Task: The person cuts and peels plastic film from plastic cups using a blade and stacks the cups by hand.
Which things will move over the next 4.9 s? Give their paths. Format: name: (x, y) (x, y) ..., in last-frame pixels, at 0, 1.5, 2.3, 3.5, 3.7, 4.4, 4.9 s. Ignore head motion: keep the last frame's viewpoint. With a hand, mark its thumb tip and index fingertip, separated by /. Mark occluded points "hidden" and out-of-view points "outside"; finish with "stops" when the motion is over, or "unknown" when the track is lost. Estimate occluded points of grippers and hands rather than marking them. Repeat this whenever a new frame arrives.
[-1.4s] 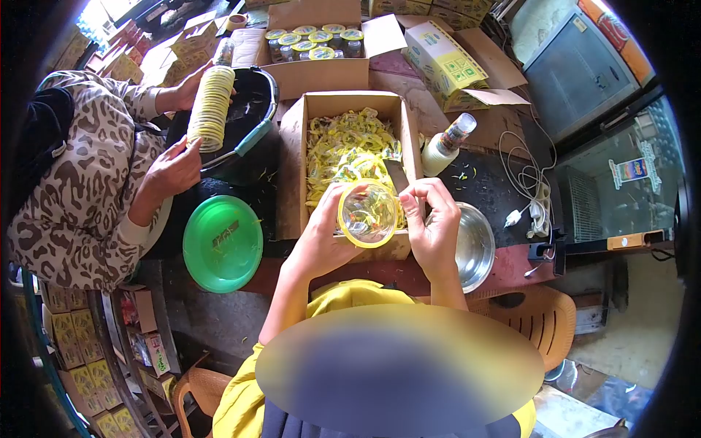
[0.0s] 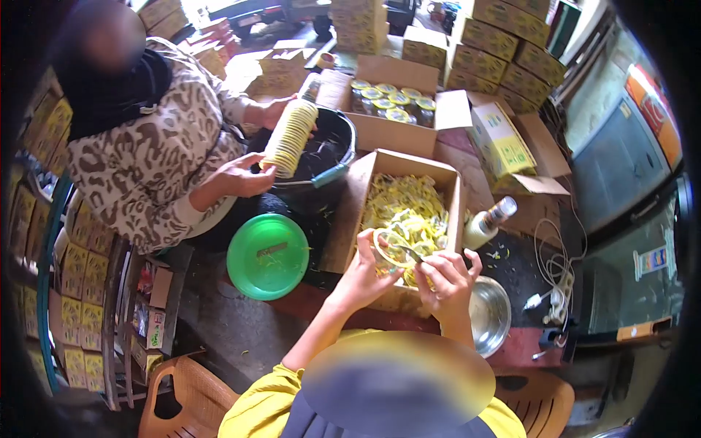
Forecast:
clear plastic cup with yellow rim: (394, 250) (411, 266) (424, 253) (428, 255) (428, 251) (428, 255) (429, 261)
small metal blade: (412, 254) (463, 242) (455, 243) (462, 219) (465, 219) (452, 237) (456, 240)
left hand: (401, 273)/(379, 237) (422, 280)/(401, 242) (438, 278)/(417, 234) (397, 242)/(426, 227) (397, 241)/(424, 223) (407, 261)/(417, 222) (416, 271)/(424, 229)
right hand: (421, 269)/(424, 269) (464, 260)/(473, 251) (457, 254)/(462, 245) (461, 238)/(468, 223) (466, 240)/(472, 227) (455, 257)/(461, 247) (456, 255)/(462, 245)

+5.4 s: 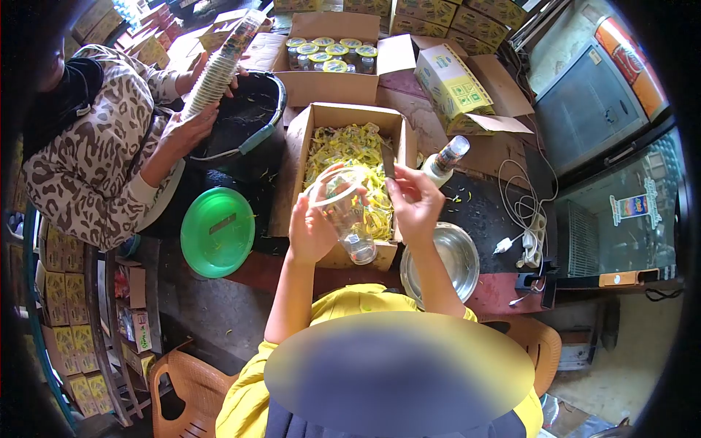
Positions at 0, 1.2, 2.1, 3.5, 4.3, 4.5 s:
clear plastic cup with yellow rim: (345, 211) (342, 199) (347, 196) (362, 210) (357, 215) (357, 217)
small metal blade: (388, 163) (379, 190) (383, 188) (393, 180) (392, 197) (390, 199)
left hand: (294, 192)/(342, 167) (353, 233)/(311, 167) (368, 225)/(349, 177) (377, 242)/(345, 173) (350, 244)/(345, 175) (357, 249)/(347, 177)
right hand: (389, 186)/(389, 170) (384, 211)/(389, 198) (385, 209)/(389, 194) (396, 204)/(401, 189) (397, 217)/(400, 204) (394, 216)/(396, 205)

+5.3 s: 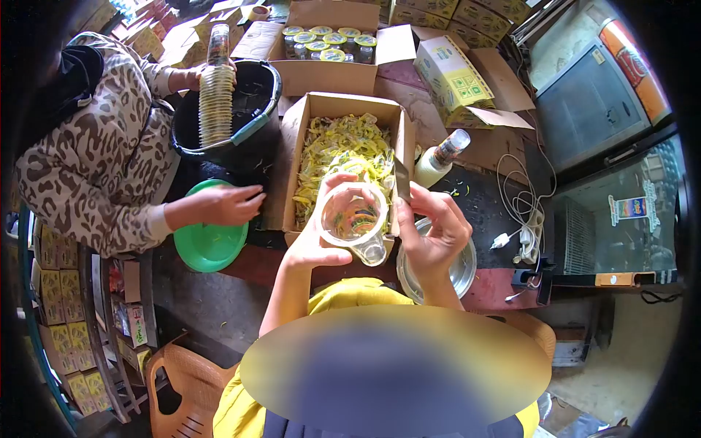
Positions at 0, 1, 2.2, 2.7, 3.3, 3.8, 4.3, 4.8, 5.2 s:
clear plastic cup with yellow rim: (357, 220) (351, 250) (386, 279) (393, 278) (371, 267) (347, 257) stops
small metal blade: (402, 182) (429, 242) (426, 259) (444, 259) (448, 262) (402, 255) stops
left hand: (347, 257)/(352, 173) (327, 273)/(338, 191) (397, 313)/(367, 229) (413, 296)/(385, 250) (391, 282)/(362, 237) (364, 276)/(341, 222) unknown
right hand: (403, 204)/(409, 188) (427, 251)/(432, 242) (423, 258)/(431, 236) (451, 262)/(450, 240) (444, 259)/(453, 239) (403, 249)/(415, 238) (408, 243)/(416, 239) (408, 243)/(418, 234) (414, 245)/(421, 237)

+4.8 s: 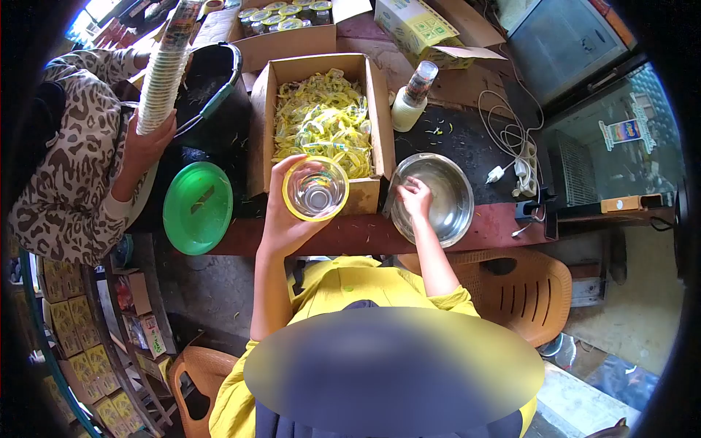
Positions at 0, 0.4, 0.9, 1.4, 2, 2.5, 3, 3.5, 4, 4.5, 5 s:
clear plastic cup with yellow rim: (315, 189) (319, 190) (325, 194) (335, 199) (325, 196) (213, 62) (205, 69) (200, 73) (248, 70) (333, 104) (449, 80)
left hand: (338, 212)/(304, 156) (342, 211)/(310, 156) (346, 217)/(315, 161) (355, 223)/(326, 165) (348, 216)/(315, 164) (182, 70)/(202, 51) (181, 76)/(191, 61) (181, 77)/(197, 59) (224, 63)/(248, 63) (316, 98)/(320, 85) (242, 200)/(247, 189)
right hand: (398, 187)/(407, 177) (403, 188)/(410, 180) (404, 192)/(411, 183) (421, 199)/(420, 191) (442, 217)/(448, 202) (439, 221)/(446, 220) (438, 216)/(444, 192) (433, 218)/(444, 192) (436, 207)/(456, 181) (378, 139)/(375, 123) (468, 105)/(473, 97)

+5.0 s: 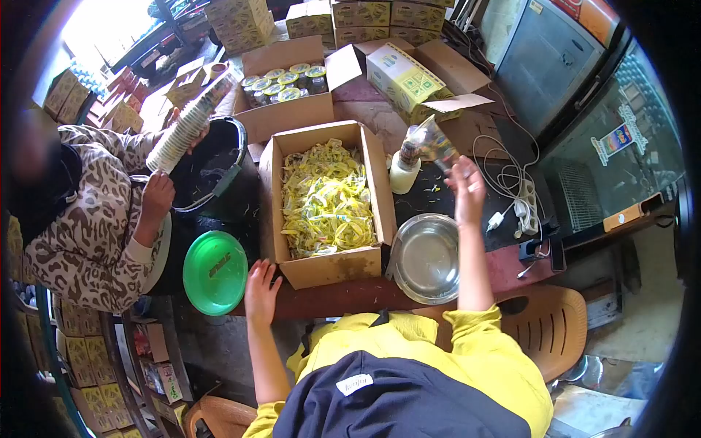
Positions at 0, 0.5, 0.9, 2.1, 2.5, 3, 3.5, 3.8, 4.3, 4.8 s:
clear plastic cup with yellow rim: (435, 145) (413, 142) (412, 147) (421, 147) (369, 152) (390, 158) stops
stack of nested plastic cups: (405, 166) (405, 166) (405, 164) (381, 161) (332, 180) (351, 179) stops
left hand: (254, 272)/(258, 261) (251, 266)/(251, 256) (270, 247)/(269, 238) (299, 214)/(296, 204) (280, 214)/(275, 204) (299, 208)/(290, 196) (297, 210)/(292, 195) (295, 208)/(298, 199) (301, 205)/(293, 199) (300, 201)/(288, 192)
right hand: (454, 168)/(459, 157) (408, 143)/(419, 120) (398, 162)/(417, 145) (400, 150)/(390, 152) (341, 168)/(344, 163) (364, 169)/(364, 165) (368, 169)/(362, 167) (368, 169)/(362, 167) (363, 172)/(359, 168) (360, 170)/(357, 167)

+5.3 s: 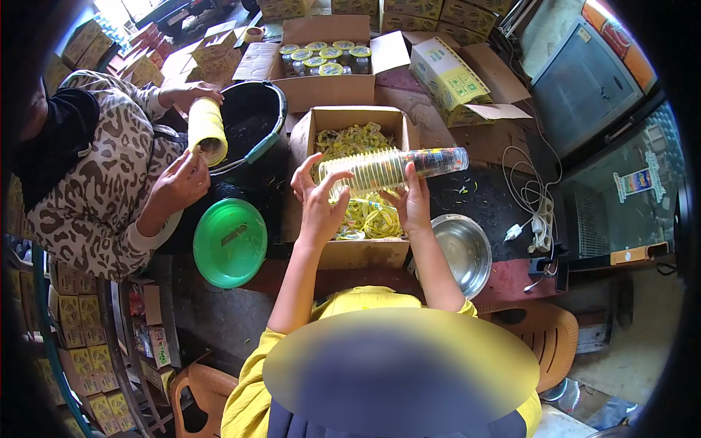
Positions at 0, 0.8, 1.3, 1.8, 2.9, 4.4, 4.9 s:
clear plastic cup with yellow rim: (440, 162) (437, 162) (437, 162) (437, 161) (432, 163) (466, 148) (463, 128)
stack of nested plastic cups: (392, 170) (390, 169) (391, 168) (392, 167) (393, 168) (453, 159) (451, 134)
left hand: (345, 192)/(349, 177) (355, 186)/(352, 173) (355, 185)/(358, 175) (365, 183)/(359, 175) (373, 183)/(372, 177) (296, 200)/(289, 199) (324, 186)/(317, 178)
right hand: (412, 166)/(405, 159) (407, 166)/(401, 159) (405, 165)/(401, 159) (404, 163)/(401, 161) (400, 166)/(401, 159) (448, 158)/(466, 154) (389, 78)/(391, 68)

